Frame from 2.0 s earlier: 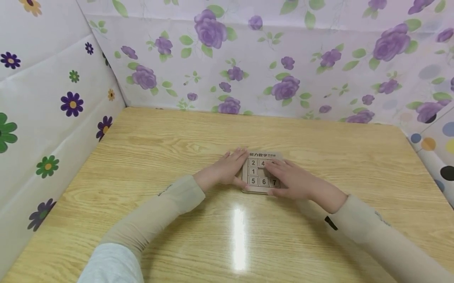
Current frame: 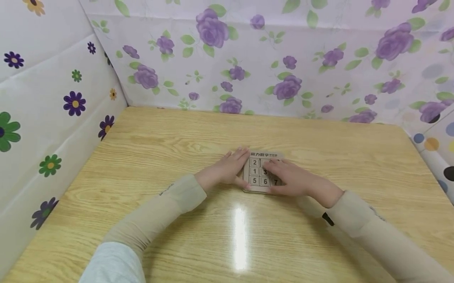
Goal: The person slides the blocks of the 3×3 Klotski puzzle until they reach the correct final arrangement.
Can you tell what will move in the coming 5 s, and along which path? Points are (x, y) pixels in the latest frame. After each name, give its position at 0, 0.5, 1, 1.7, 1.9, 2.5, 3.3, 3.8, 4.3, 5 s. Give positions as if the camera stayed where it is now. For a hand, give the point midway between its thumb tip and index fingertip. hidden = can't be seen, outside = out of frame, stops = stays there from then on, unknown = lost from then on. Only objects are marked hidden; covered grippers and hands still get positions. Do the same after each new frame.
wooden tile number 3: (265, 172) (265, 172) (265, 166) (265, 163) (265, 163) (265, 163) (265, 163) (265, 163) (274, 163) hidden
wooden tile number 4: (266, 164) (274, 163) (274, 163) (274, 163) (274, 163) (274, 164) hidden hidden (275, 173) (275, 173)
wooden tile number 8: hidden hidden hidden (275, 172) (272, 173) (265, 172) stops
right hand: (262, 175) (267, 180) (263, 181) (273, 183) (270, 184) (268, 177) unknown

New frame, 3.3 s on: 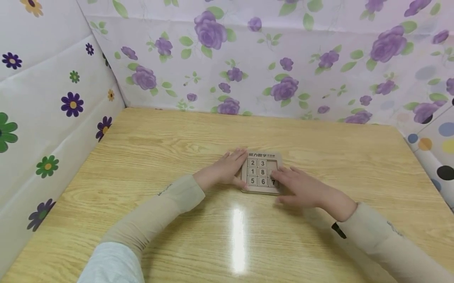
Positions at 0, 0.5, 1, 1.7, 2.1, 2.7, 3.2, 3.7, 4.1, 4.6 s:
wooden tile number 2: (253, 163) (253, 163) (253, 163) (257, 163) (259, 164) (263, 163) stops
wooden tile number 3: (262, 164) (262, 164) (272, 164) hidden hidden (273, 164) stops

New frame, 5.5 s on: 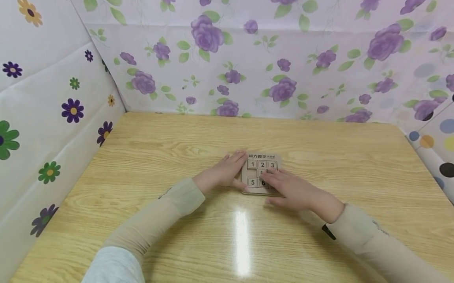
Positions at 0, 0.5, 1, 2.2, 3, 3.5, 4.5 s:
wooden tile number 4: hidden hidden (272, 174) (263, 174) stops
wooden tile number 5: (253, 182) (253, 182) (253, 182) (253, 182) (253, 182) (253, 182) (263, 183)
wooden tile number 6: (263, 183) (263, 183) (263, 183) (263, 183) (268, 183) (272, 183) hidden
wooden tile number 7: (273, 184) (273, 184) (273, 184) (273, 181) (273, 174) stops

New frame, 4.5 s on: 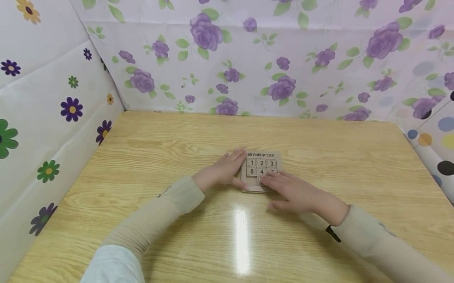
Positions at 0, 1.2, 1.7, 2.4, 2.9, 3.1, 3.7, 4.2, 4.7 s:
wooden tile number 4: (262, 172) (261, 172) (253, 172) stops
wooden tile number 5: (262, 182) (263, 182) (262, 182) (262, 181) (261, 172) stops
right hand: (261, 189) (256, 186) (250, 184) (259, 194) (259, 185) (264, 187) (262, 194) (269, 184) (272, 193)

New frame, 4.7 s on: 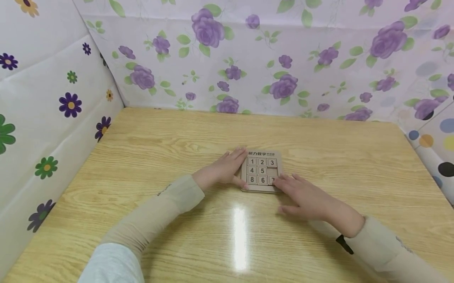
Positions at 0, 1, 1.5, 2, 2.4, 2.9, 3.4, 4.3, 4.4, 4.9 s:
wooden tile number 4: (252, 170) (252, 170) (252, 170) (252, 170) (252, 170) (252, 170) (252, 171) (252, 180) stops
wooden tile number 5: (262, 171) (270, 172) stops
wooden tile number 6: (262, 180) (262, 180) (263, 180) (263, 175) (262, 171) (262, 171) (262, 171) (262, 171) (262, 172) (253, 171)
wooden tile number 8: (252, 179) (252, 179) (252, 179) (252, 179) (253, 180) (262, 180) stops
right hand: (272, 192) (264, 182) (262, 192) unknown

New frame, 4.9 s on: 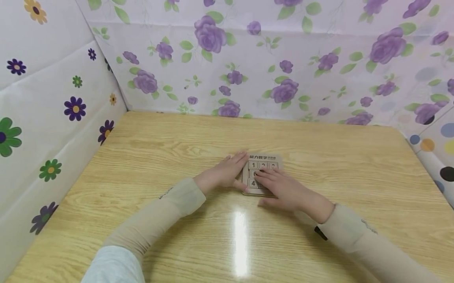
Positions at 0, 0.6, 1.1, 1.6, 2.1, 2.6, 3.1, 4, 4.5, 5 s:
wooden tile number 5: (274, 174) (274, 174) (274, 174) (274, 174) (274, 174) (274, 174) (274, 176) (274, 182) (274, 185) hidden
wooden tile number 7: hidden hidden hidden hidden (274, 184) (264, 184) stops
wooden tile number 8: (264, 184) (264, 184) (263, 179) (264, 174) (264, 174) (264, 174) (264, 174) (264, 175) (272, 175) hidden
right hand: (254, 187) (259, 193) (261, 192) (263, 188) (273, 194) (264, 193) (270, 187) (263, 188) (265, 186) (260, 186)

